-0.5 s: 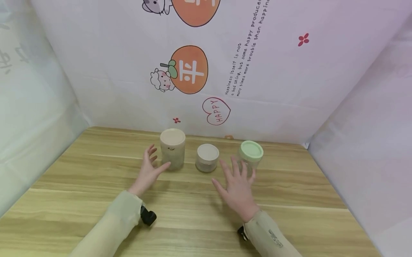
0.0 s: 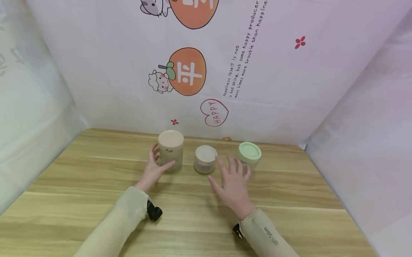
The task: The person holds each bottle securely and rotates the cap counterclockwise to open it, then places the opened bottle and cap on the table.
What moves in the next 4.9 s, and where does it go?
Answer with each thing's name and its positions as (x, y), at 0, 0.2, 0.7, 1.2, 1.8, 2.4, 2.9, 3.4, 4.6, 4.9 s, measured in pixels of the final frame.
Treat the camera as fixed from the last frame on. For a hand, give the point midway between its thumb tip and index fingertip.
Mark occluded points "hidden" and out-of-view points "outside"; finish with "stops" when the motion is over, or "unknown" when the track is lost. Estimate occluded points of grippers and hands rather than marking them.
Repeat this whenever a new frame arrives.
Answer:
tall clear jar: (171, 156) (171, 156) (171, 156) (169, 160) (168, 166) (172, 171) (176, 171) (177, 174) (178, 178) (178, 178)
beige screw lid: (171, 139) (171, 139) (171, 140) (169, 144) (168, 150) (178, 158) (186, 164) (188, 167) (189, 172) (190, 173)
right hand: (217, 166) (214, 165) (211, 162) (205, 160) (202, 159) (202, 162) (201, 163) (195, 166) (188, 166) (187, 168)

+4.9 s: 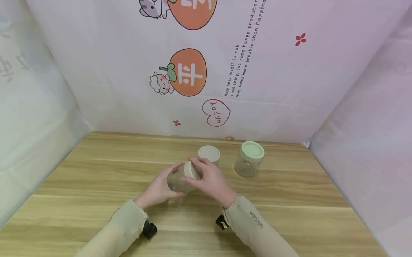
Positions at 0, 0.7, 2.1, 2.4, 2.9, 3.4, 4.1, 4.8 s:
tall clear jar: (180, 178) (181, 180) (179, 182) (178, 182) (178, 187) stops
beige screw lid: (192, 173) (193, 176) (192, 179) (191, 180) (191, 183) (191, 186) (194, 185) (194, 184)
left hand: (189, 179) (190, 181) (188, 183) (187, 183) (186, 186) (186, 188) stops
right hand: (190, 168) (191, 173) (188, 182) (188, 185) (188, 190) (190, 195) (193, 179) (193, 179)

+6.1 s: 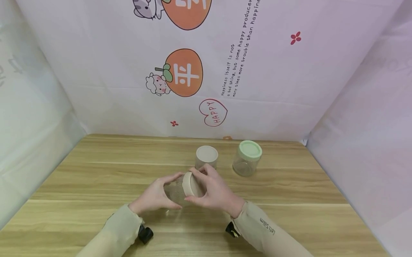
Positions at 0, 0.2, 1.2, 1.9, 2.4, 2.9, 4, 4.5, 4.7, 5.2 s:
right hand: (192, 184) (191, 185) (191, 190) (194, 195) (197, 171) (193, 178) (191, 186) (192, 191) (193, 193) (194, 195)

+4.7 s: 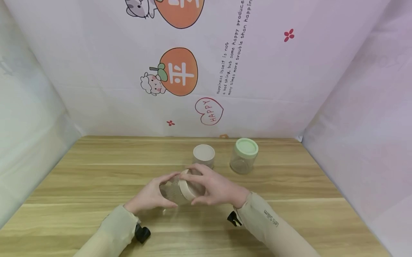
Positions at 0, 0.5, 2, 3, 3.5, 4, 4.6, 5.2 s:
right hand: (190, 192) (191, 194) (188, 177) (188, 184) (188, 186) (189, 190) (191, 192) (191, 193)

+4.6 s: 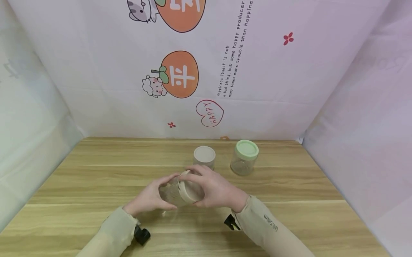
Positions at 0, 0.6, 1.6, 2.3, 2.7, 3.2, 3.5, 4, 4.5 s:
tall clear jar: (174, 191) (172, 190) (163, 185) (127, 182) (114, 181) (111, 176) (114, 176) (119, 176) (133, 174)
beige screw lid: (189, 187) (189, 186) (198, 183) (180, 197) (170, 200) (164, 200) stops
left hand: (183, 191) (180, 190) (165, 188) (132, 183) (119, 180) (115, 176) (118, 176) (123, 176) (137, 173)
right hand: (191, 193) (192, 193) (199, 186) (182, 201) (172, 205) (165, 204) (166, 203) (166, 206) (178, 199)

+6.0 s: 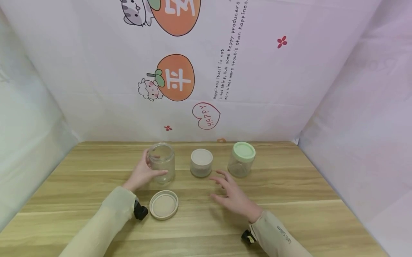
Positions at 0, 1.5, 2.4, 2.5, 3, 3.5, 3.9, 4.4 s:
left hand: (165, 160) (156, 157) (155, 169) (155, 170) (158, 176) (163, 179) (171, 179) unknown
right hand: (213, 186) (214, 178) (215, 168) (214, 167) (212, 164) (207, 164) (205, 163) (203, 165)

